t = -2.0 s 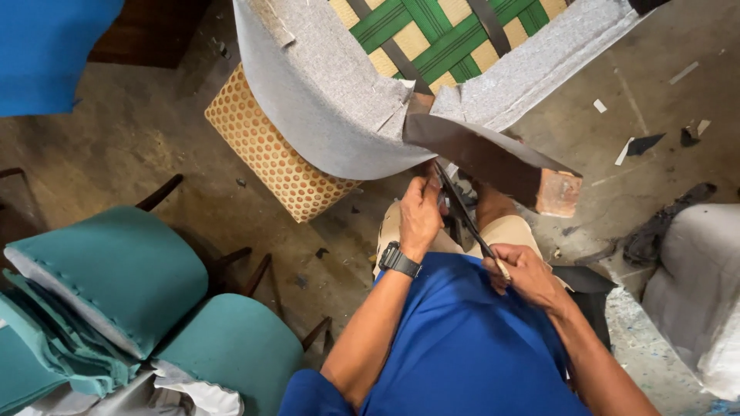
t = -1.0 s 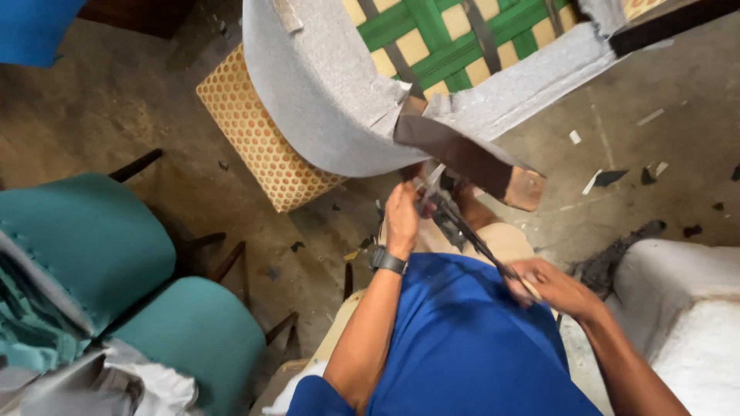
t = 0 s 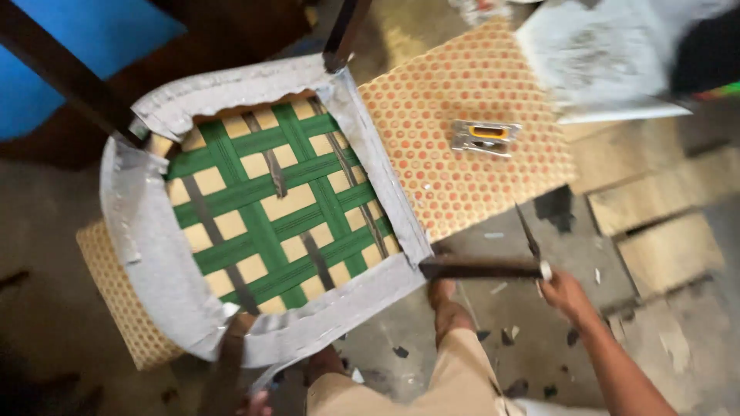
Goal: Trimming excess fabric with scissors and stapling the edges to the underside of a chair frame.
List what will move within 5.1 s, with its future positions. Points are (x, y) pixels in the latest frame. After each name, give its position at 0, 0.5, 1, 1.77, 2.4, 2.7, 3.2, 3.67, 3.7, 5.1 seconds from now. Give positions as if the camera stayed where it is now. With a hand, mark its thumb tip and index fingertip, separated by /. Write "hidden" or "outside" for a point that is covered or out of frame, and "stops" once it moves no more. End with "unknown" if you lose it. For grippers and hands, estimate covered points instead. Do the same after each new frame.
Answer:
dark metal scissors: (533, 246) (439, 149) stops
silver and yellow staple gun: (483, 138) (483, 138) (513, 230) outside outside (417, 366) (362, 243) (369, 207) (368, 208) (372, 213)
grey fabric piping strip: hidden hidden (264, 352) (251, 368) (247, 355) (170, 379) (146, 350) (146, 350) (146, 350) (223, 359)
right hand: (538, 281)/(541, 281) (461, 157)/(458, 149) (487, 233)/(492, 230) outside outside (410, 370)/(411, 354) (363, 263)/(374, 255) (356, 212)/(371, 210) (355, 213)/(370, 210) (174, 309)/(172, 292)

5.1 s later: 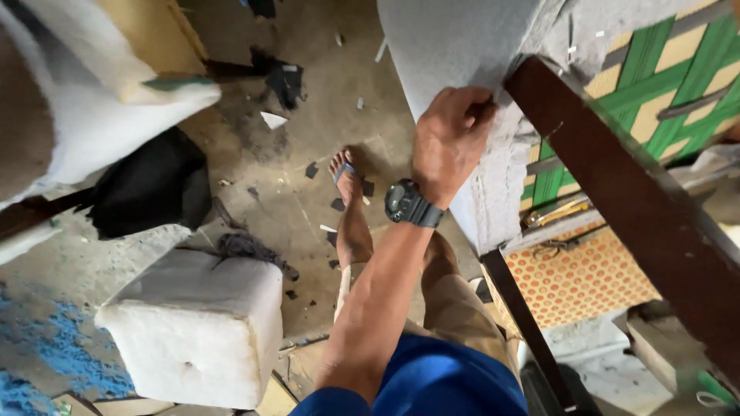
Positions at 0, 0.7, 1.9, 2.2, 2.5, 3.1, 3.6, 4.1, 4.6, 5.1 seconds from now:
silver and yellow staple gun: (557, 213) (557, 213) (557, 213) (563, 212) (594, 214) (569, 208) (520, 154) (518, 148) (529, 151) (527, 170)
grey fabric piping strip: (504, 87) (473, 143) (485, 142) (482, 133) stops
left hand: (491, 105)/(486, 97) (458, 117)/(477, 109) (476, 140)/(473, 139) (475, 138)/(471, 136) (479, 140)/(473, 132) (483, 139)/(480, 139) (476, 137)/(477, 134) (476, 137)/(479, 137) (476, 138)/(480, 138) (476, 145)/(476, 138)
right hand: (637, 12)/outside (493, 145)/(488, 151) (576, 206)/(571, 211) (572, 188)/(567, 197) (602, 197)/(594, 207) (561, 212)/(617, 245) (540, 159)/(549, 142) (540, 157)/(542, 137) (540, 166)/(589, 173) (542, 172)/(560, 155)

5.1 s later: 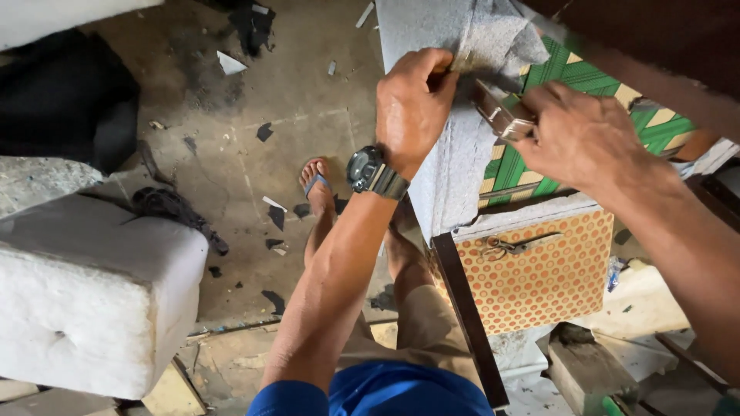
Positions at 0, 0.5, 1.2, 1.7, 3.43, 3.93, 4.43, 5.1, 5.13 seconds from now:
silver and yellow staple gun: (502, 111) (485, 96) (538, 231) (511, 212) (519, 87) (516, 79) (520, 70) (504, 84) (504, 80)
grey fabric piping strip: (462, 49) (460, 45) outside outside outside outside stops
left hand: (450, 74)/(452, 61) (451, 69)/(449, 60) (467, 12)/(469, 10) outside outside stops
right hand: (515, 123)/(536, 113) (511, 116)/(523, 93) (515, 228)/(524, 242) (505, 219)/(519, 215) (522, 123)/(513, 126) (512, 110)/(495, 99) (503, 101)/(523, 119) (513, 122)/(499, 126) (511, 116)/(500, 115)

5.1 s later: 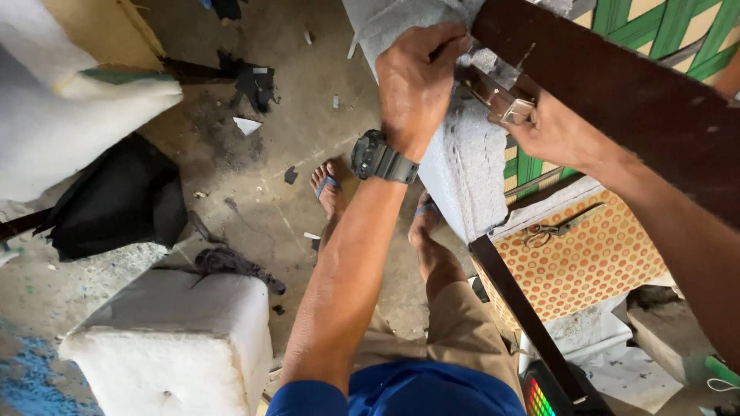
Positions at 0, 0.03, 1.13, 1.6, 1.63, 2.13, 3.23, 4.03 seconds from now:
silver and yellow staple gun: (498, 95) (498, 92) (545, 204) (514, 211) (510, 214) (562, 188) (597, 140) (597, 140)
grey fabric piping strip: (434, 9) (432, 9) outside outside outside outside outside outside
left hand: (460, 38)/(467, 30) (461, 39)/(467, 30) outside outside outside outside outside outside
right hand: (517, 127)/(505, 132) (513, 122)/(502, 123) (529, 196)/(542, 203) (543, 199)/(547, 196) (545, 200)/(550, 197) (558, 182)/(568, 191) (634, 89)/(619, 123) outside

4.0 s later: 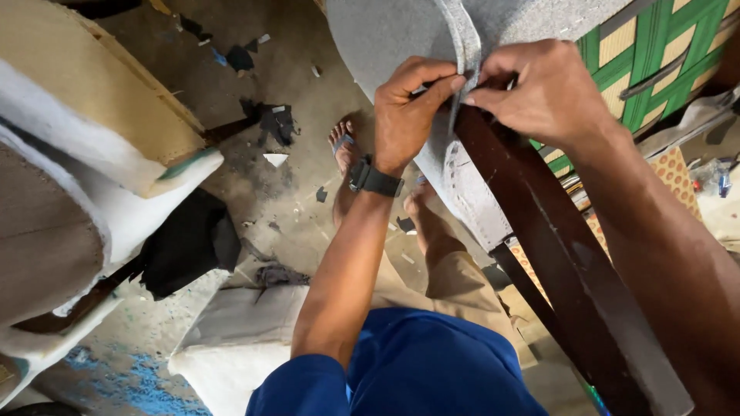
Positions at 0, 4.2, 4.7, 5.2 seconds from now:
grey fabric piping strip: (467, 52) (471, 93) (482, 84) (486, 84)
left hand: (459, 80)/(458, 72) (457, 112)/(454, 107) (471, 89)/(470, 87) (471, 86)/(469, 89)

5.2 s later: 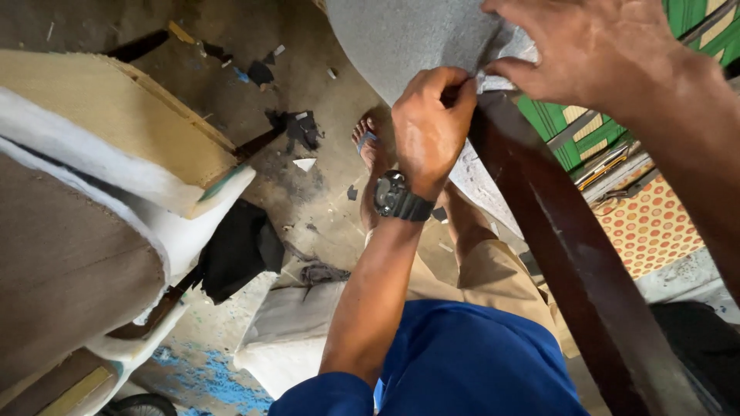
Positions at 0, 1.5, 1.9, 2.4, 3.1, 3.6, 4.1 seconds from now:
silver and yellow staple gun: (605, 166) (605, 166) (605, 166) (642, 147) (545, 103) (520, 85) (522, 82)
grey fabric piping strip: (486, 76) (495, 48) (492, 35) (508, 23) (499, 32) stops
left hand: (468, 82)/(467, 85) (478, 64)/(476, 64) (473, 64)/(472, 55) (487, 56)/(482, 56) (475, 58)/(474, 68) (478, 55)/(470, 67) (483, 60)/(474, 63)
right hand: (494, 75)/(497, 9) (504, 65)/outside (645, 144)/(641, 162) (630, 142)/(626, 160) (575, 110)/(582, 99) (564, 109)/(560, 66) (551, 112)/(559, 82)

